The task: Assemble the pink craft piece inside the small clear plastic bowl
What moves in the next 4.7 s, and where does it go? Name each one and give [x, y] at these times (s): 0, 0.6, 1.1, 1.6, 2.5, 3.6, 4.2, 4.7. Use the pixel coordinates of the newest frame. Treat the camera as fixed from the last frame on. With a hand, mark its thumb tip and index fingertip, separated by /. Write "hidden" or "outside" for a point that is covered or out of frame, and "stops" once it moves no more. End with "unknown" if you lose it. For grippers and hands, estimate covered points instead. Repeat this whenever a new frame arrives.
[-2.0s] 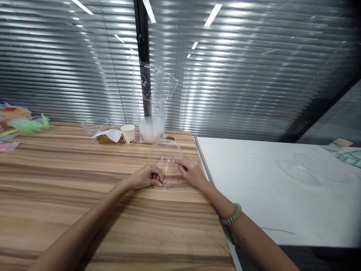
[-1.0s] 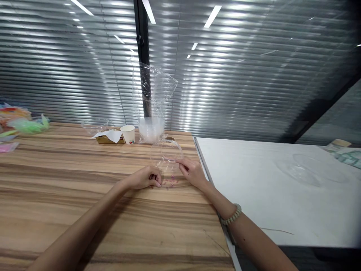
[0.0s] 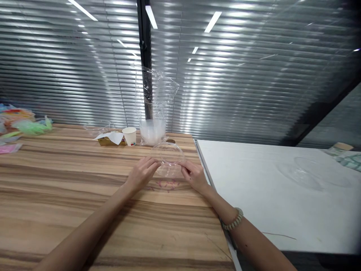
small clear plastic bowl: [168, 159] [176, 154] [174, 155] [174, 156] [173, 156] [171, 156] stops
left hand: [158, 167]/[161, 167] [158, 174]/[158, 177] [158, 184]/[160, 186] [164, 190]/[164, 187] [163, 173]/[164, 177] [159, 163]/[158, 165] [158, 159]/[152, 161] [159, 162]/[155, 169]
right hand: [184, 167]/[176, 165] [189, 162]/[183, 160] [189, 163]/[182, 162] [189, 163]/[182, 162] [187, 164]/[180, 163] [187, 163]/[180, 161] stops

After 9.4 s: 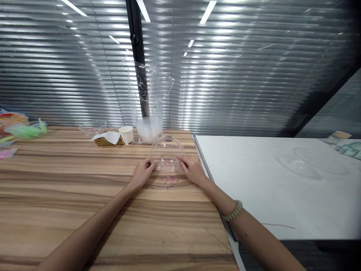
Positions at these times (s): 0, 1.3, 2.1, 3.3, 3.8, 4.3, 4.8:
left hand: [156, 162]/[154, 169] [158, 161]/[154, 168] [162, 174]/[164, 175] [159, 166]/[163, 165] [152, 157]/[154, 155] [138, 159]/[137, 165] [153, 195]/[151, 190]
right hand: [181, 161]/[174, 158] [181, 160]/[174, 157] [187, 158]/[180, 153] [183, 162]/[175, 157] [184, 161]/[177, 156] stops

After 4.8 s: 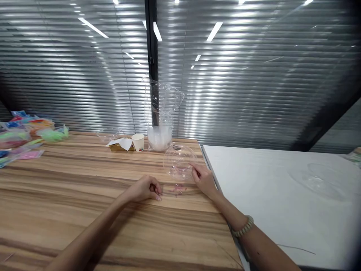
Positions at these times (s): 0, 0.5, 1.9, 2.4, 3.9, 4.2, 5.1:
bunch of small pink beads: [179, 190] [179, 190] [179, 190] [179, 190] [180, 173] stops
left hand: [162, 201]/[160, 196] [164, 179]/[163, 181] [161, 199]/[163, 193] [166, 182]/[167, 184] [168, 176]/[170, 180] [169, 175]/[173, 173] [176, 193]/[175, 194]

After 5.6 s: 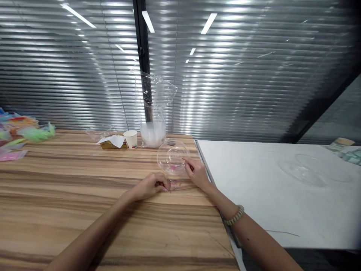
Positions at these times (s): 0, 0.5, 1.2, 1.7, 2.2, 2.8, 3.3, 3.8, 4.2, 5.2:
small clear plastic bowl: [173, 158] [171, 159] [168, 163] [173, 159] [174, 157] [174, 158] [170, 161] [177, 155] [175, 156] [174, 157]
left hand: [167, 189]/[170, 191] [164, 175]/[167, 179] [163, 174]/[167, 174] [166, 177]/[169, 178] [169, 185]/[172, 187] [166, 180]/[170, 183] [162, 171]/[165, 172] [169, 179]/[172, 180] [169, 180]/[171, 183] [166, 175]/[171, 173]

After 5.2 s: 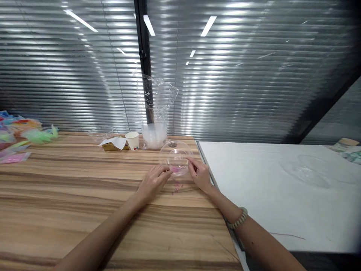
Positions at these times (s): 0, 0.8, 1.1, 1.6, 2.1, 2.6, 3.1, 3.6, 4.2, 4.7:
left hand: [168, 176]/[173, 174] [170, 180]/[172, 184] [169, 177]/[171, 181] [166, 176]/[174, 172] [176, 192]/[178, 192] [177, 195]/[174, 196] [172, 181]/[171, 184] [168, 175]/[168, 178] [167, 175]/[168, 178] [169, 176]/[171, 177]

